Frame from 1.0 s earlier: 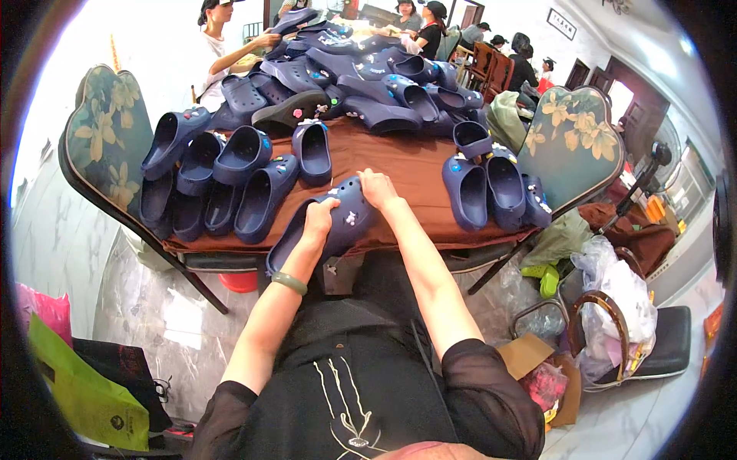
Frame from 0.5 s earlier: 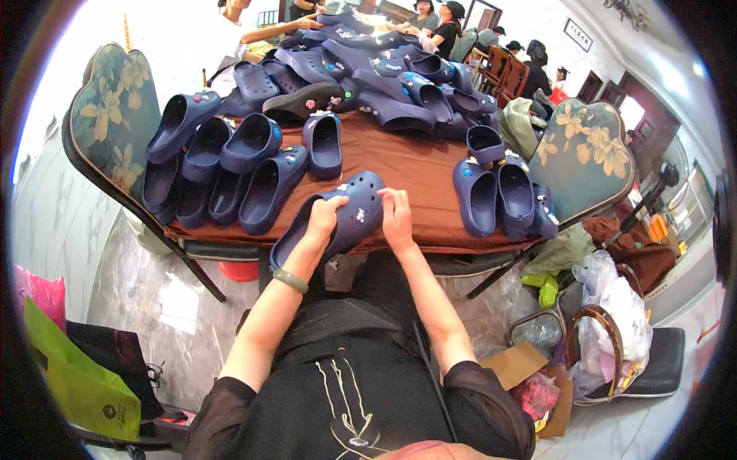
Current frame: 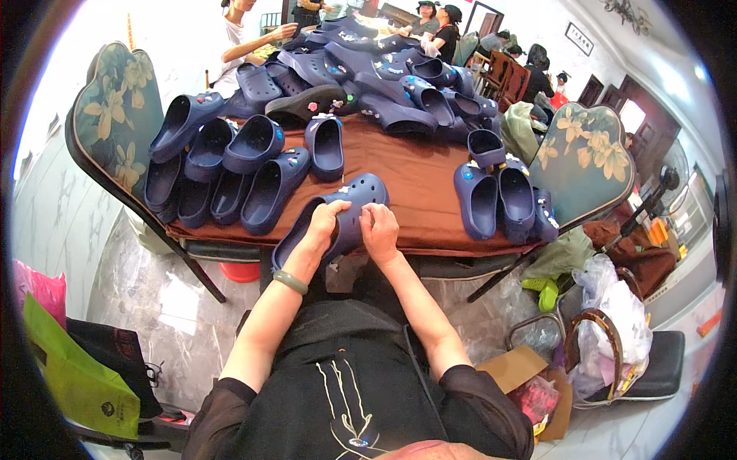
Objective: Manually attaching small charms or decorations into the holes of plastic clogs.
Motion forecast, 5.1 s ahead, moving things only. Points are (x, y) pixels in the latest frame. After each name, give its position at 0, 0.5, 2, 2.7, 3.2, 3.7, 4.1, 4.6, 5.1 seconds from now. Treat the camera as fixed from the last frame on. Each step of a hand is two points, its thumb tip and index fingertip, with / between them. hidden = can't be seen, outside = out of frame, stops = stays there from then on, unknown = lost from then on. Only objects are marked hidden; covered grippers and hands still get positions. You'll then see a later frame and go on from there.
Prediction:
small blue shoe charm: (344, 189) (368, 172) hidden (413, 199) (411, 193) (417, 197) (419, 199) (399, 172) (357, 170)
left hand: (345, 201)/(350, 206) (349, 203)/(348, 191) (346, 198)/(358, 202) (341, 212)/(354, 209) (343, 214)/(348, 217) (343, 224)/(349, 226) (343, 228)/(348, 228) (340, 220)/(347, 221) (342, 231)/(349, 227)
right hand: (363, 210)/(366, 208) (373, 170)/(367, 170) (414, 197)/(410, 196) (408, 200)/(412, 194) (408, 197)/(412, 190) (417, 196)/(418, 193) (419, 197)/(420, 194) (401, 174)/(400, 170) (353, 183)/(353, 179)

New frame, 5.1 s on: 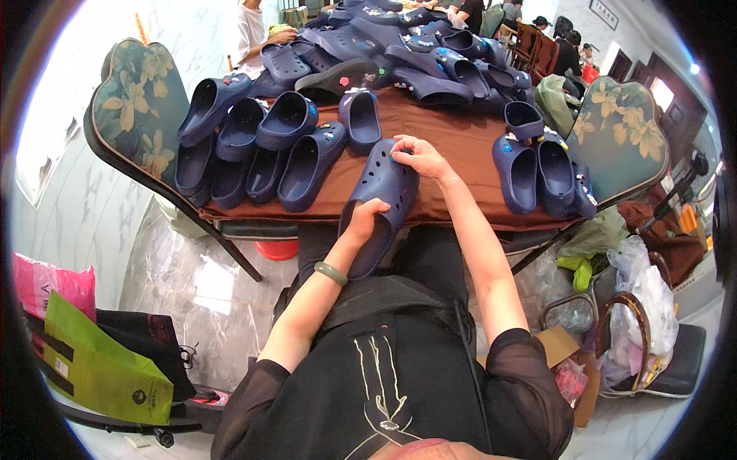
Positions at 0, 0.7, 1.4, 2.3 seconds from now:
left hand: (385, 204)/(391, 201) (381, 197)/(388, 192) (372, 175)/(389, 168) (380, 187)/(401, 172)
right hand: (394, 155)/(394, 152) (391, 154)/(393, 135) (404, 157)/(401, 137) (402, 159)/(404, 146)

